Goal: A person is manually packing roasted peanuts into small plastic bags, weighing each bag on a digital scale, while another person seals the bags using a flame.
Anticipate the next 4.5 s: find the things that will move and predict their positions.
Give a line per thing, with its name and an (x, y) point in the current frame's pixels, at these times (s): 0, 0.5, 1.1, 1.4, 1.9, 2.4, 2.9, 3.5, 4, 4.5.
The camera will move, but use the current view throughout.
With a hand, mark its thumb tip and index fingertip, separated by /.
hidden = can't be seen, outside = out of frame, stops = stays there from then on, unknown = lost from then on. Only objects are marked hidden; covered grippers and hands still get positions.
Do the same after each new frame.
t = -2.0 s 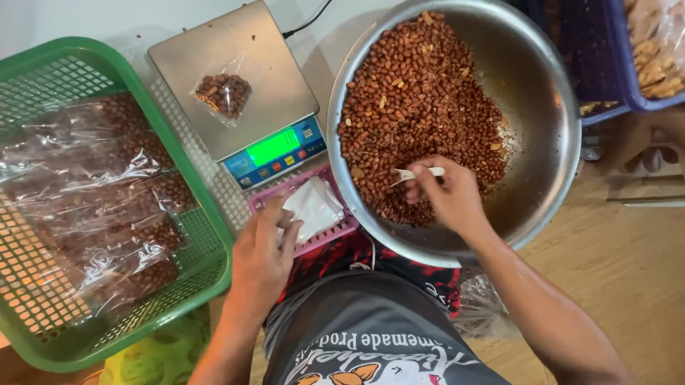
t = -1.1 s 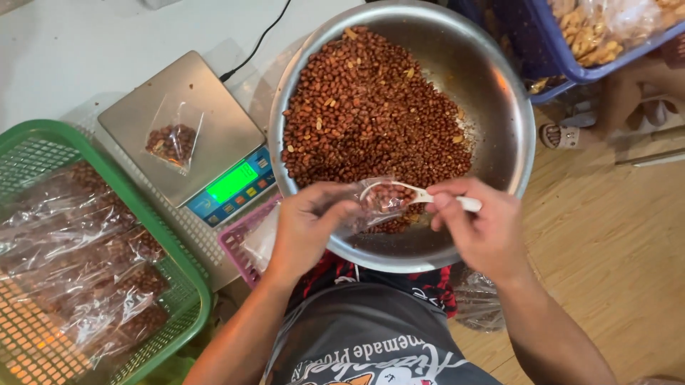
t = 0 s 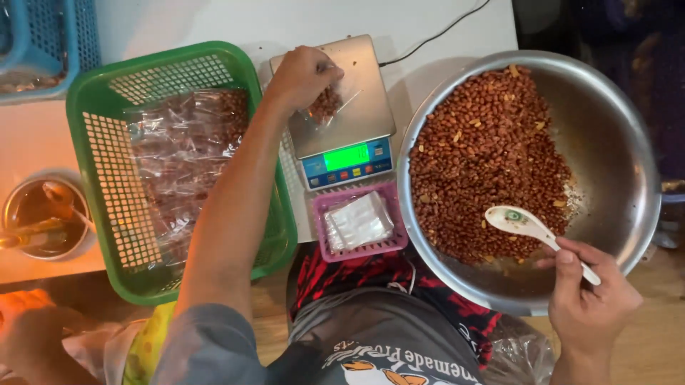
white soup spoon: (535, 230) (469, 216) (492, 226) (499, 230) (518, 223) (570, 211) (472, 224) (495, 222) (541, 212) (530, 236)
small clear peanut bag: (325, 104) (316, 151) (411, 201) (427, 206) (436, 213) (458, 225) (402, 200) (414, 209) (439, 222) (323, 104)
small clear peanut bag: (324, 80) (324, 109) stops
left hand: (341, 71)/(331, 82) (334, 150)/(297, 104) (425, 225)/(418, 165) (440, 230)/(438, 170) (444, 233)/(450, 191) (466, 247)/(474, 204) (415, 220)/(412, 175) (421, 228)/(427, 184) (453, 241)/(456, 210) (338, 75)/(323, 94)
right hand: (566, 249)/(562, 242) (474, 216)/(481, 221) (506, 225)/(506, 233) (514, 226)/(513, 239) (544, 225)/(536, 231) (592, 251)/(593, 245) (484, 225)/(492, 227) (519, 226)/(514, 228) (567, 252)/(564, 246) (560, 262)/(560, 255)

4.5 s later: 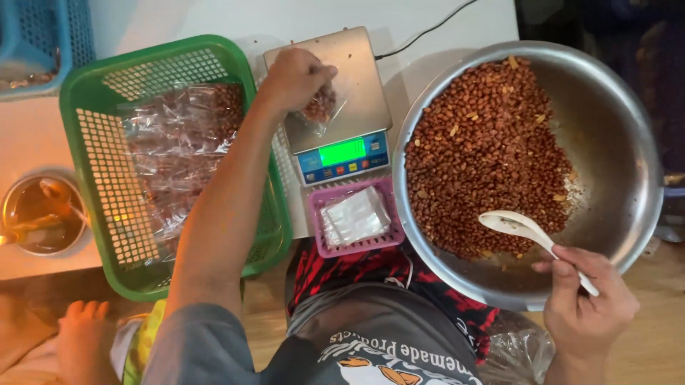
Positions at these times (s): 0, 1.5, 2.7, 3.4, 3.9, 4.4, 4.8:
white soup spoon: (530, 232) (482, 204) (552, 203) (530, 230) (509, 208) (518, 216) (492, 225)
small clear peanut bag: (320, 98) (316, 102) (316, 102) (316, 102) (213, 220) (217, 209) hidden
small clear peanut bag: (320, 113) (390, 200) (452, 223) (308, 67) (314, 104) stops
left hand: (335, 69)/(321, 88) (398, 220)/(392, 160) (462, 245)/(465, 198) (310, 53)/(310, 44) (205, 217)/(213, 216) (241, 216)/(193, 179) (353, 213)/(346, 217)
right hand: (560, 259)/(559, 252) (501, 205)/(500, 211) (580, 236)/(583, 236) (563, 254)/(560, 246) (546, 220)/(540, 216) (555, 230)/(550, 226) (508, 223)/(507, 224)

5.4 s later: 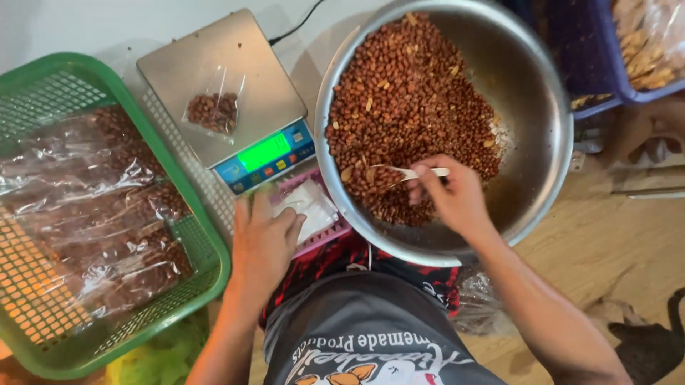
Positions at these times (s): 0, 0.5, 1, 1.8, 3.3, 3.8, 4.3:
white soup spoon: (405, 173) (444, 187) (488, 196) (511, 178) (448, 172) (430, 179) (411, 194)
small clear peanut bag: (215, 108) (215, 108) (215, 108) (215, 108) (157, 250) (135, 283) (135, 283)
small clear peanut bag: (303, 209) (332, 204) (389, 204) (412, 191) (217, 101) stops
small clear peanut bag: hidden hidden hidden hidden hidden (306, 208) (293, 214)
left hand: (304, 215)/(290, 217) (326, 219)/(305, 172) (371, 196)/(373, 192) (422, 219)/(421, 183) (182, 245)/(144, 238) (305, 212)/(289, 211) (297, 225)/(274, 245)
right hand: (418, 170)/(411, 169) (474, 181)/(460, 182) (529, 191)/(507, 190) (545, 226)/(549, 212) (481, 178)/(477, 176) (459, 183)/(455, 177) (418, 178)/(424, 184)

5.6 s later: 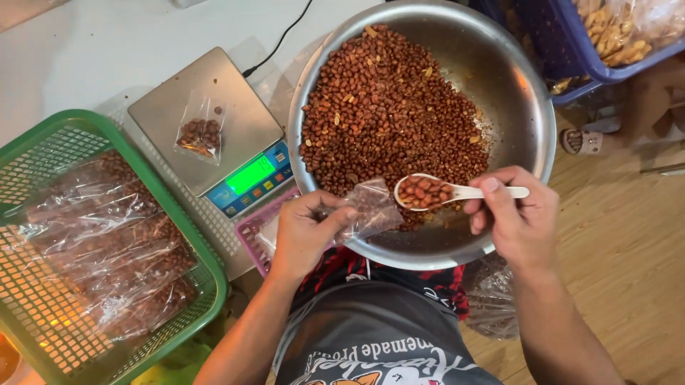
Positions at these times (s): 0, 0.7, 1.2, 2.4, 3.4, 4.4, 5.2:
white soup spoon: (452, 192) (429, 191) (429, 188) (422, 196) (407, 198) (397, 191) (372, 183)
small clear peanut bag: (201, 130) (201, 130) (201, 130) (69, 249) hidden hidden hidden
small clear peanut bag: (367, 210) (379, 212) (312, 227) (186, 140) stops
left hand: (355, 211)/(348, 205) (388, 235)/(386, 210) (303, 225)/(315, 207) (57, 260)/(62, 258) (272, 248)/(262, 253) (288, 257)/(257, 280) (256, 252)/(261, 253)
right hand: (488, 178)/(473, 186) (468, 230)/(462, 227) (457, 197)/(453, 193) (452, 198)/(450, 194) (433, 202)/(433, 196) (393, 202)/(400, 196) (380, 171)/(380, 174)

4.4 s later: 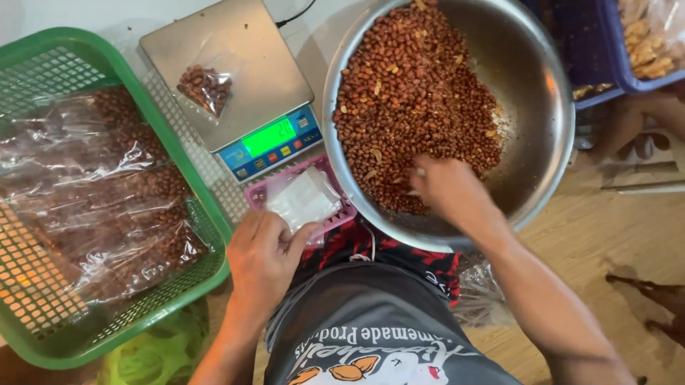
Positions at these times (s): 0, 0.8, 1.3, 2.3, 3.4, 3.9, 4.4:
white soup spoon: (420, 172) (403, 159) (401, 157) (463, 180) (401, 168) (424, 172) (438, 171)
small clear peanut bag: (300, 203) (305, 198) (309, 199) (414, 182) (309, 174) (337, 170) (361, 176)
left hand: (317, 224)/(283, 245) (291, 213)/(298, 215) (311, 212)/(311, 209) (399, 177)/(397, 166) (333, 186)/(317, 162) (352, 188)/(341, 157) (376, 202)/(363, 168)
right hand: (415, 182)/(420, 178) (414, 147)/(412, 151) (405, 144)/(403, 157) (499, 175)/(481, 178) (411, 158)/(410, 168) (446, 161)/(441, 176) (453, 166)/(452, 174)

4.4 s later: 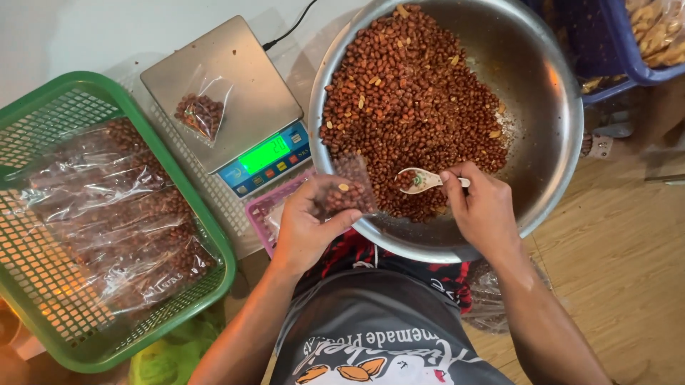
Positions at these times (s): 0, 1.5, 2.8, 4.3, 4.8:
white soup spoon: (428, 180) (456, 153) (426, 168) hidden hidden
small clear peanut bag: (201, 110) (201, 110) (201, 110) (378, 196) (389, 202)
small clear peanut bag: (347, 189) (381, 203) (392, 198) (200, 102) (200, 102)
left hand: (360, 215)/(347, 182) (392, 226)/(384, 181) (393, 224)/(385, 177) (387, 217)/(370, 145) (408, 219)/(407, 179)
right hand: (444, 174)/(444, 182) (494, 140)/(479, 149) (446, 195)/(446, 191) (412, 226)/(398, 204) (421, 226)/(405, 211)

